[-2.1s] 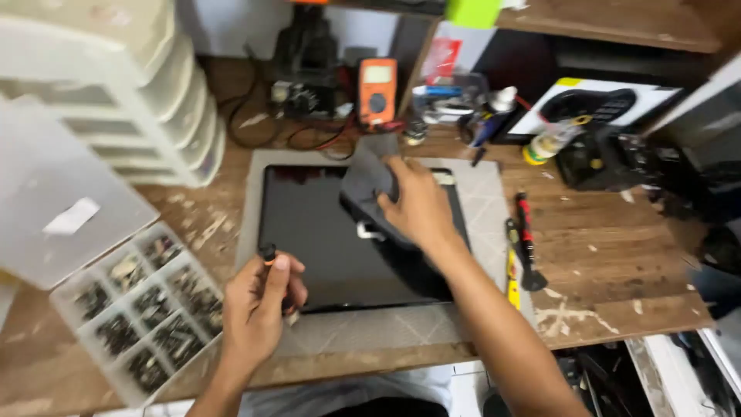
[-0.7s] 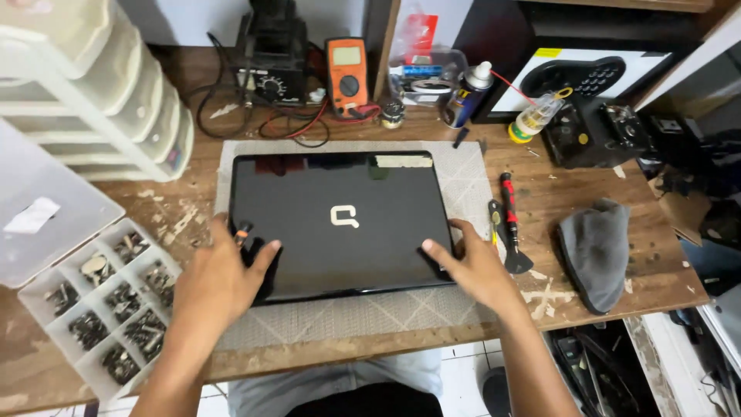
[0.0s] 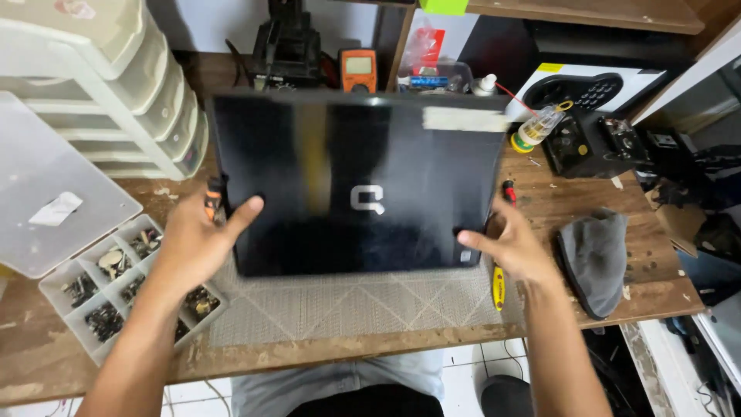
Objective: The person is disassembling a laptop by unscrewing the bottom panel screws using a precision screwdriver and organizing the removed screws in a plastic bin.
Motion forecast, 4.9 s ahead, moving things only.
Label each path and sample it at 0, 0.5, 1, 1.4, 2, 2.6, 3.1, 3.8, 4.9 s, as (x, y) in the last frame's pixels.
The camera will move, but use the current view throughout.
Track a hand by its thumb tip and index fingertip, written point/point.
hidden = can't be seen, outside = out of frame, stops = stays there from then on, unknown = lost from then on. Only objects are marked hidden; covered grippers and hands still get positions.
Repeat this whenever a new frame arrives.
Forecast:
black laptop: (361, 188) (374, 204) (376, 209) (368, 224) (369, 227) (367, 228) (361, 225) stops
orange and black precision screwdriver: (213, 202) (197, 206) (234, 264) (258, 303) (278, 317) (281, 323) (263, 309) (264, 254) (209, 248)
left hand: (264, 198)/(242, 204) (263, 197)/(245, 178) (256, 246)/(269, 227) (264, 286)/(265, 279) (274, 299)/(280, 295) (287, 300)/(286, 292) (292, 309)/(276, 298) (253, 262)/(240, 264) (65, 338)/(97, 337)
right hand: (454, 237)/(463, 198) (469, 204)/(471, 180) (447, 216)/(452, 193) (468, 281)/(470, 242) (468, 278)/(469, 236) (460, 303)/(465, 237) (447, 298)/(451, 240) (272, 270)/(265, 246) (201, 258)/(205, 236)

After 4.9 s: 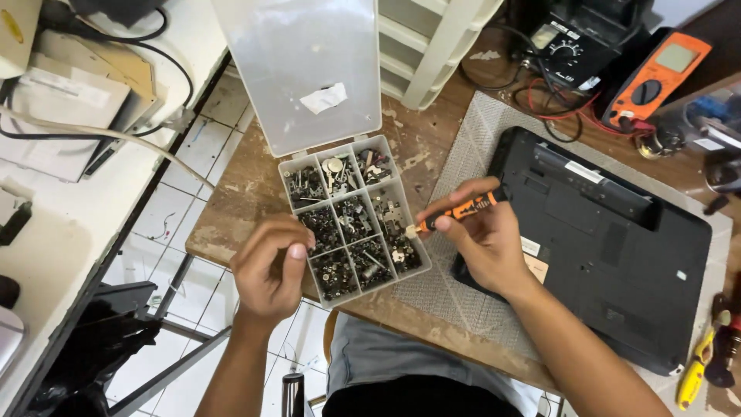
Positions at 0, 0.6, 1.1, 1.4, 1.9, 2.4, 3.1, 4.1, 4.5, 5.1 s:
orange and black precision screwdriver: (454, 213) (464, 213) (458, 218) (453, 220) (422, 233) (415, 238) (371, 268) (459, 227) (486, 222) (544, 227)
left hand: (298, 242)/(313, 248) (292, 249)/(316, 252) (290, 251)/(315, 251) (289, 255)/(316, 250) (290, 253)/(316, 251) (288, 248)/(315, 251) (287, 252)/(314, 251) (375, 277)/(370, 236) (413, 267)/(420, 247) (459, 257)/(470, 239)
right hand: (441, 220)/(454, 198) (447, 217)/(455, 208) (437, 221)/(443, 214) (427, 227)/(432, 216) (398, 243)/(406, 232) (390, 249)/(395, 238) (350, 278)/(352, 266) (458, 226)/(459, 217) (490, 220)/(486, 209) (547, 229)/(543, 216)

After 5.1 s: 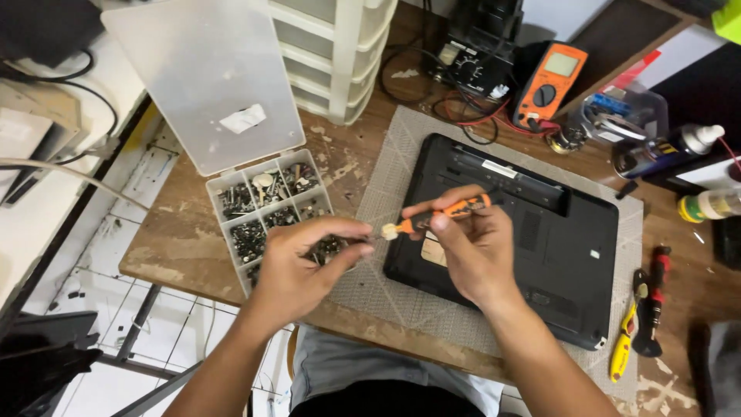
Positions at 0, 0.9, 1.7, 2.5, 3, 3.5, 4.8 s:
orange and black precision screwdriver: (435, 217) (393, 218) (403, 279) (537, 269) (586, 280) (599, 293) (577, 284)
small screw: hidden hidden hidden (461, 276) (504, 277) (515, 285) (502, 274)
left hand: (365, 251)/(369, 233) (302, 268)/(309, 260) (315, 272)/(322, 264) (456, 283)/(462, 281) (496, 279)/(506, 281) (507, 291)/(516, 289) (497, 278)/(501, 277)
right hand: (436, 217)/(436, 207) (393, 216)/(392, 209) (384, 287)/(390, 279) (523, 272)/(531, 261) (570, 282)/(577, 270) (584, 295)/(591, 284) (561, 289)/(576, 282)

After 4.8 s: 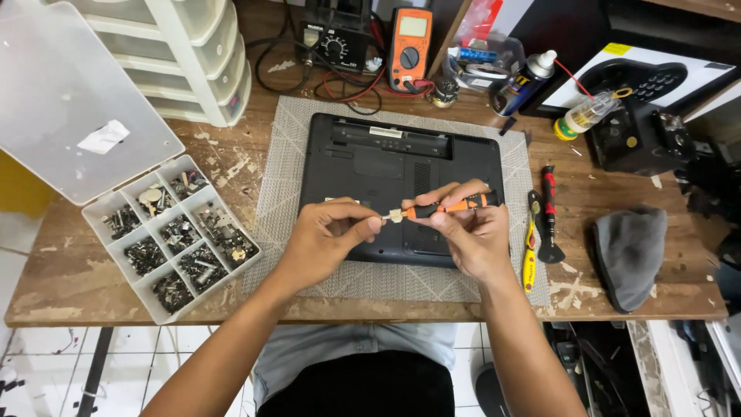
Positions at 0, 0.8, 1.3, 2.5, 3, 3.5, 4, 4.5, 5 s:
orange and black precision screwdriver: (442, 207) (457, 214) (447, 222) (416, 233) (400, 237) (404, 240) (466, 208) (443, 221) (396, 241)
left hand: (379, 223)/(384, 221) (383, 228)/(385, 222) (384, 229)/(386, 224) (355, 262)/(359, 248) (355, 262)/(359, 246) (354, 236)/(360, 227) (381, 255)/(382, 235) (337, 240)/(342, 235) (246, 244)/(236, 217)
right hand: (431, 216)/(442, 206) (444, 219)/(457, 209) (427, 231)/(440, 220) (403, 248)/(440, 217) (394, 253)/(405, 225) (392, 253)/(419, 235) (456, 217)/(517, 188) (425, 231)/(491, 200) (391, 260)/(402, 230)

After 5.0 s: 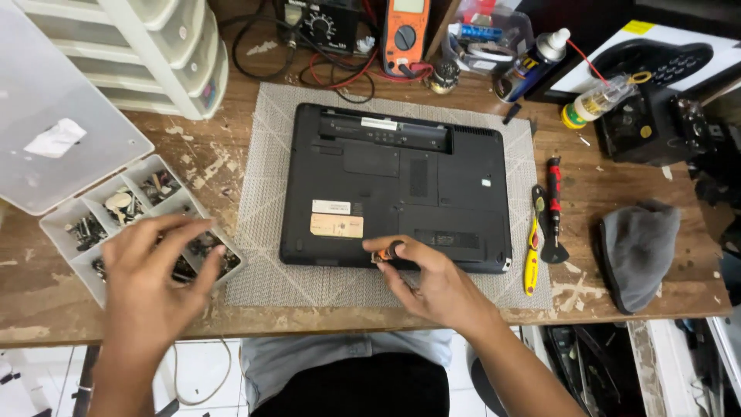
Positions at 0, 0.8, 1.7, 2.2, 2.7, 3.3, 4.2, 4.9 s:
orange and black precision screwdriver: (388, 251) hidden (391, 248) (401, 237) (395, 232) (392, 241) (389, 235) (384, 245)
left hand: (224, 255)/(212, 227) (410, 245)/(436, 223) (412, 268)/(420, 208) (411, 251)/(415, 207) (401, 246)/(412, 208) (417, 258)/(421, 231) (401, 249)/(404, 233) (407, 262)/(407, 238)
right hand: (383, 271)/(395, 242) (378, 266)/(403, 237) (388, 265)/(398, 245) (384, 256)/(401, 237) (370, 261)/(383, 223) (382, 258)/(424, 216) (378, 251)/(383, 229) (375, 254)/(383, 248)

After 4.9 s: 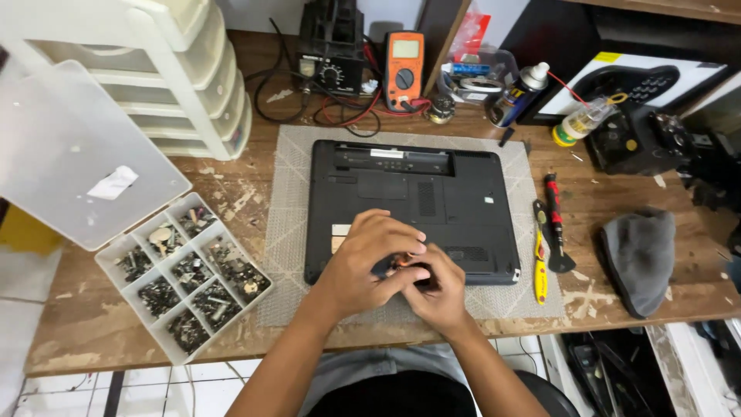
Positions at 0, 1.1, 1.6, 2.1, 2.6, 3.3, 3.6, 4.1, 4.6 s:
orange and black precision screwdriver: (404, 259) (399, 261) (400, 262) (408, 257) (429, 236) (421, 232) (417, 230) (411, 227) (409, 228)
left hand: (427, 272)/(426, 250) (420, 270)/(413, 254) (419, 270)/(414, 256) (420, 260)/(425, 253) (430, 236)/(439, 227) (427, 235)/(439, 218) (425, 233)/(436, 216) (427, 233)/(427, 212) (425, 234)/(430, 214)
right hand: (396, 269)/(403, 263) (396, 270)/(400, 259) (396, 272)/(397, 256) (400, 277)/(401, 262) (410, 251)/(411, 252) (405, 252)/(407, 256) (404, 253)/(406, 254) (395, 245)/(406, 233) (395, 236)/(408, 233)

